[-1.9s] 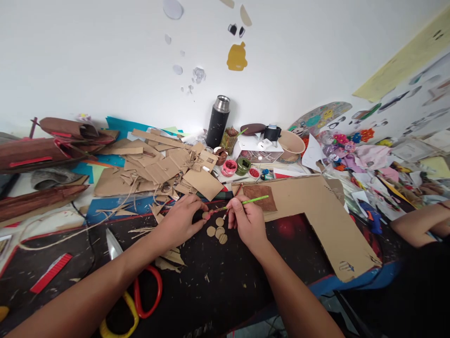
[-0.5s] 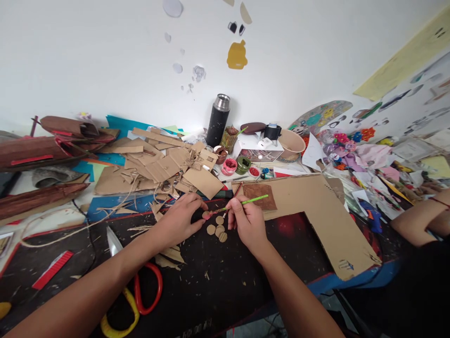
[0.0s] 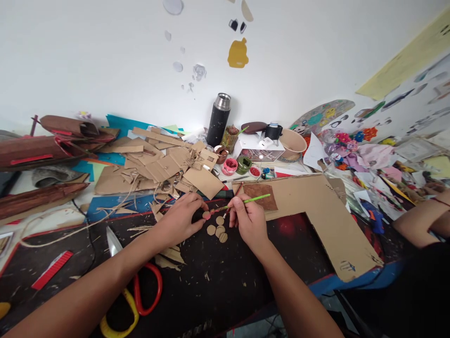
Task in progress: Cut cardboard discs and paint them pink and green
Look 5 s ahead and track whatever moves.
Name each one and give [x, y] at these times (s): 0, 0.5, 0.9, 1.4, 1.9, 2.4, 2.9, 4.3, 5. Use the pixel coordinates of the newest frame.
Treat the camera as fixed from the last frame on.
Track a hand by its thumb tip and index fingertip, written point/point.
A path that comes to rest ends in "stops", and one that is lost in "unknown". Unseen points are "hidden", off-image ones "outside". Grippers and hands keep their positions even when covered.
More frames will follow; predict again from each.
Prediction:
right hand: [235, 197]/[228, 209] [235, 198]/[228, 210] [233, 197]/[226, 208] [237, 197]/[229, 209] [236, 200]/[228, 212] [230, 199]/[224, 211] [227, 201]/[221, 214] [233, 199]/[226, 211] [237, 199]/[229, 211]

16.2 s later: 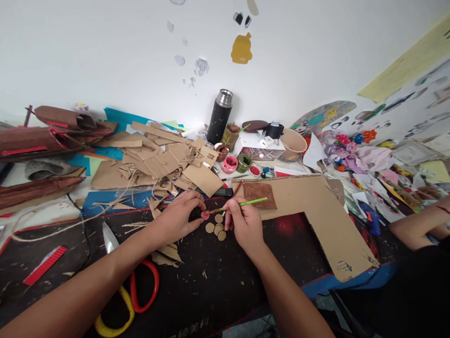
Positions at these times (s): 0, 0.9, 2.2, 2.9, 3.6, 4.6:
right hand: [232, 199]/[224, 211] [231, 199]/[224, 211] [238, 200]/[230, 212] [241, 201]/[232, 214] [231, 198]/[224, 211] [233, 201]/[226, 215]

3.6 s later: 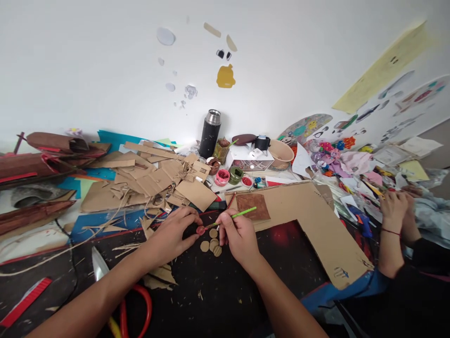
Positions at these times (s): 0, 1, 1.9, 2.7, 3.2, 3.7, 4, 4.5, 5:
green-handled paintbrush: [229, 218] [230, 220] [232, 220] [233, 216] [236, 219] [238, 232] [238, 234] stops
cardboard disc: [200, 230] [201, 230] [201, 230] [201, 230] [201, 230] [199, 217] [199, 212] [175, 191] [202, 195]
left hand: [198, 232]/[201, 227] [199, 231]/[201, 228] [199, 231]/[201, 228] [198, 232]/[200, 227] [199, 231]/[200, 227] [201, 219]/[197, 215] [200, 213]/[196, 209] [179, 198]/[176, 190] [205, 196]/[199, 195]
right hand: [223, 212]/[217, 225] [225, 215]/[219, 229] [227, 215]/[221, 228] [227, 211]/[221, 223] [237, 210]/[229, 223] [247, 218]/[238, 230] [246, 219]/[236, 232] stops

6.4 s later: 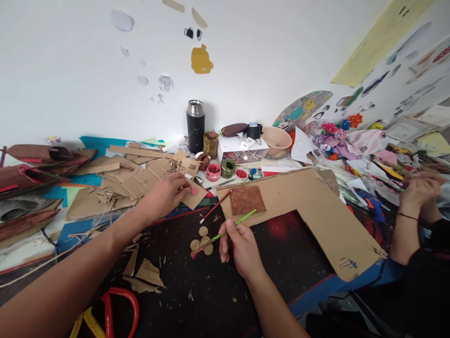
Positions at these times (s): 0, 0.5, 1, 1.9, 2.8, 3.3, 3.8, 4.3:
green-handled paintbrush: [224, 232] [225, 232] [225, 232] [226, 229] [210, 218] [211, 221] stops
cardboard disc: [195, 245] [195, 245] [191, 239] [188, 233] stops
left hand: [190, 186]/[190, 192] [187, 227]/[184, 226] [192, 243]/[192, 240] [186, 236]/[188, 232] stops
right hand: [228, 218]/[220, 233] [230, 217]/[222, 232] [232, 216]/[225, 230] [230, 214]/[226, 228] [201, 213]/[199, 226] [201, 215]/[199, 230] [202, 217]/[200, 232] [202, 219]/[200, 233]

